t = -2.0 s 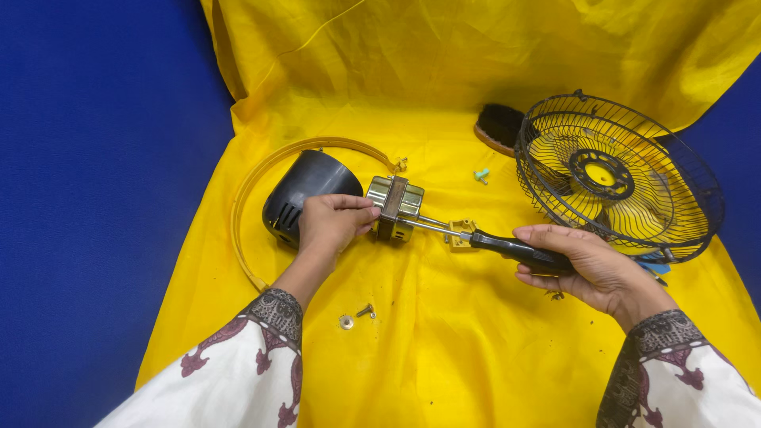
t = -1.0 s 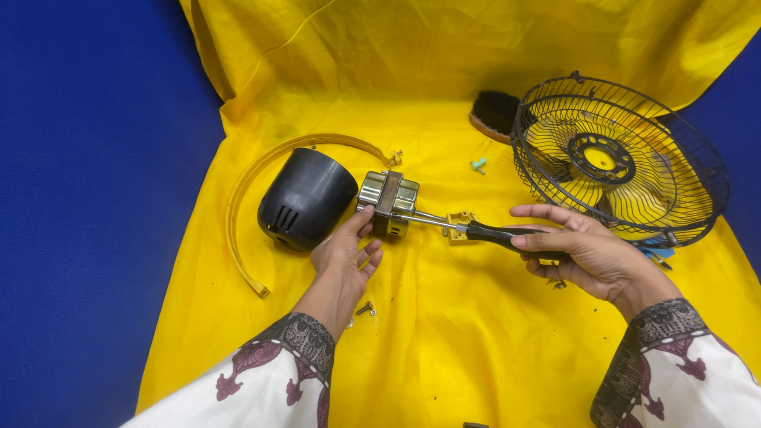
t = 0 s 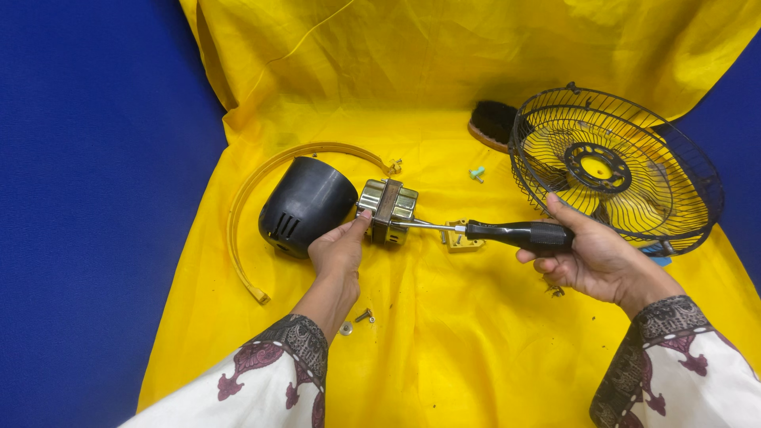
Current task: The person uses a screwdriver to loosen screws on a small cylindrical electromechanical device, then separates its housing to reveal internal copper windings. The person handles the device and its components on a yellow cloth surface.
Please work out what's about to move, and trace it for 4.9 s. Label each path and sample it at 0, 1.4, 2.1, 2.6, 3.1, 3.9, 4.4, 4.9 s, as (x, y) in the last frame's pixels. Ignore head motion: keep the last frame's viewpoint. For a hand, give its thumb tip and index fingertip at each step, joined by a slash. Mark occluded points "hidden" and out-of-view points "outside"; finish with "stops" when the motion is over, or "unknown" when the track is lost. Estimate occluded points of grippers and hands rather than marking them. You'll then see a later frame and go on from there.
right hand: (547, 188)/(514, 232) (535, 198)/(517, 218) (540, 202)/(527, 215) (558, 180)/(521, 223) (523, 228)/(511, 220) (522, 245)/(513, 219) (532, 234)/(517, 211) (530, 235)/(521, 203)

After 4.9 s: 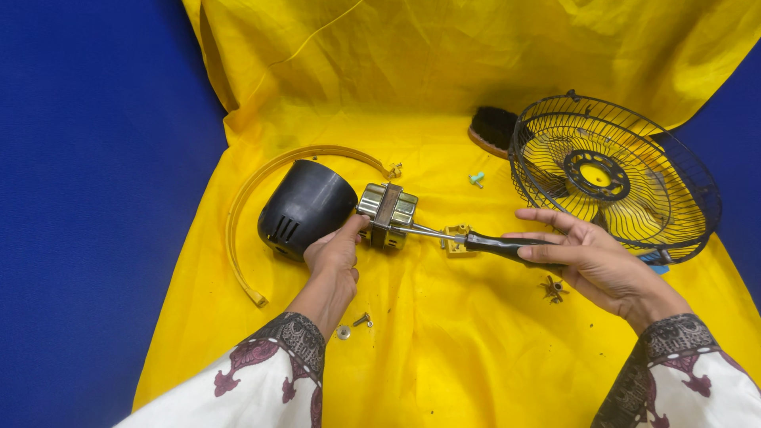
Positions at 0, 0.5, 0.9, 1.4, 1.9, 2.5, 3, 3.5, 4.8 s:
black-handled screwdriver: (484, 243) (481, 241) (479, 242) (476, 250) (447, 201) (399, 214) (395, 231) (464, 230) (492, 237)
metal fan motor: (386, 216) (386, 213) (386, 213) (389, 213) (394, 211) (392, 206) (391, 204) (393, 211) (412, 206)
long silver screw: hidden hidden hidden hidden hidden hidden hidden (437, 259) (437, 281)
left hand: (367, 219)/(362, 229) (365, 216)/(355, 236) (366, 216)/(365, 230) (367, 215)/(361, 225) (370, 215)/(364, 216) (373, 220)/(368, 217) (371, 221)/(368, 217) (429, 283)/(422, 282) (435, 212)/(386, 182)
right hand: (530, 247)/(521, 214) (522, 233)/(507, 228) (526, 225)/(507, 221) (524, 252)/(491, 241) (413, 232)/(439, 240) (400, 227)/(413, 218) (406, 239)/(411, 225) (449, 265)/(457, 256) (466, 256)/(481, 263)

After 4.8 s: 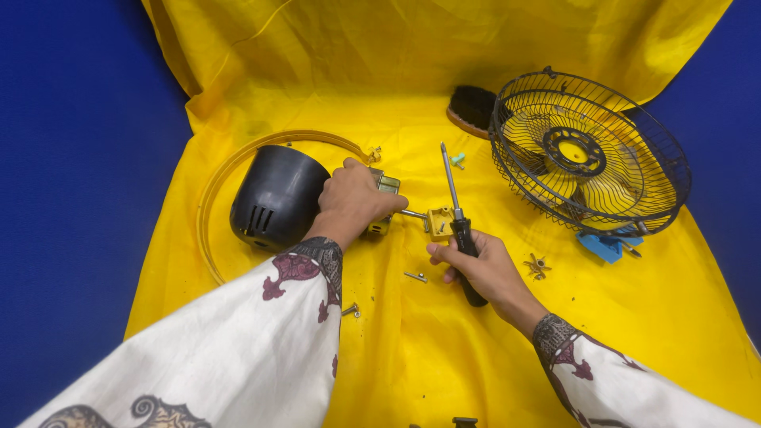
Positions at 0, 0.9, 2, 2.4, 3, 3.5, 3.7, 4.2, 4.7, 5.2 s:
black-handled screwdriver: (460, 228) (447, 219) (470, 249) (458, 243) (455, 233) (452, 232) (453, 233) (453, 249) (455, 248) (479, 233)
metal fan motor: (379, 199) (367, 210) (359, 225) (364, 230) (357, 230) (355, 231) (355, 230) (357, 234) (358, 233) (372, 218)
left hand: (403, 204)/(353, 173) (396, 228)/(352, 176) (368, 248)/(346, 238) (352, 247)/(351, 236) (340, 245)/(342, 233) (335, 247)/(340, 236) (331, 246)/(338, 235) (338, 249)/(340, 238) (337, 248)/(338, 238) (358, 232)/(358, 223)
right hand: (434, 248)/(450, 255) (441, 228)/(440, 241) (461, 254)/(472, 252) (450, 250)/(463, 246) (448, 248)/(458, 234) (444, 244)/(453, 240) (446, 250)/(452, 233) (449, 267)/(458, 248) (455, 266)/(442, 243) (515, 230)/(485, 223)

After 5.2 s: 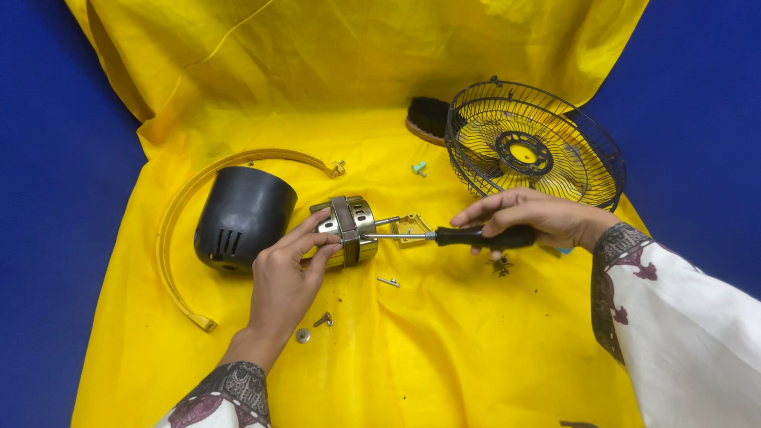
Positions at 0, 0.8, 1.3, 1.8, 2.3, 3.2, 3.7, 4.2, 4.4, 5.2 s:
black-handled screwdriver: (452, 237) (449, 226) (442, 224) (439, 224) (445, 230) (442, 223) (438, 217) (439, 218) (436, 217) (431, 214)
left hand: (334, 245)/(334, 236) (332, 252)/(333, 240) (327, 254)/(326, 243) (325, 252)/(323, 242) (325, 251)/(323, 243) (325, 253)/(323, 243) (323, 252)/(323, 241) stops
right hand: (485, 231)/(457, 226) (492, 197)/(489, 205) (483, 207)/(482, 212) (482, 208)/(488, 204) (487, 210)/(489, 214) (480, 200)/(486, 202) (479, 207)/(490, 194) (497, 199)/(493, 197) (490, 201)/(493, 185) (456, 195)/(497, 185)

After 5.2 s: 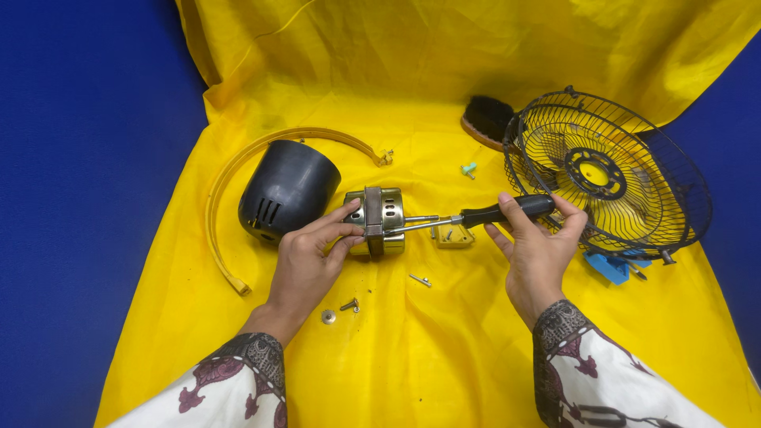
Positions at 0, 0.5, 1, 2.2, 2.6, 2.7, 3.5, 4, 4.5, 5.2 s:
right hand: (505, 200)/(551, 196) (516, 190)/(552, 188) (522, 192)/(559, 186) (537, 197)/(559, 191) (536, 192)/(554, 194) (536, 200)/(553, 197) (546, 192)/(554, 194) (546, 196)/(549, 194) (538, 195)/(549, 190) (547, 190)/(555, 194)

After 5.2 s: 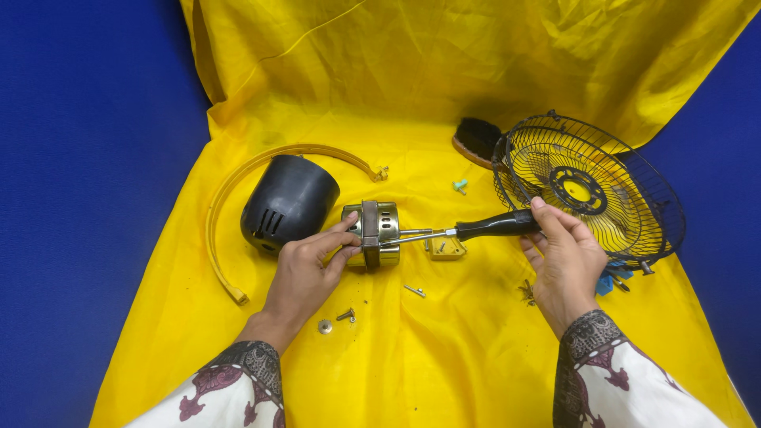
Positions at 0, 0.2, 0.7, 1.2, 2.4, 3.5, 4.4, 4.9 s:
right hand: (538, 205)/(546, 209) (538, 207)/(546, 206) (542, 216)/(550, 213) (539, 218)/(547, 217) (548, 211)/(550, 205) (549, 226)/(554, 222) (547, 214)/(553, 212) (544, 214)/(552, 211)

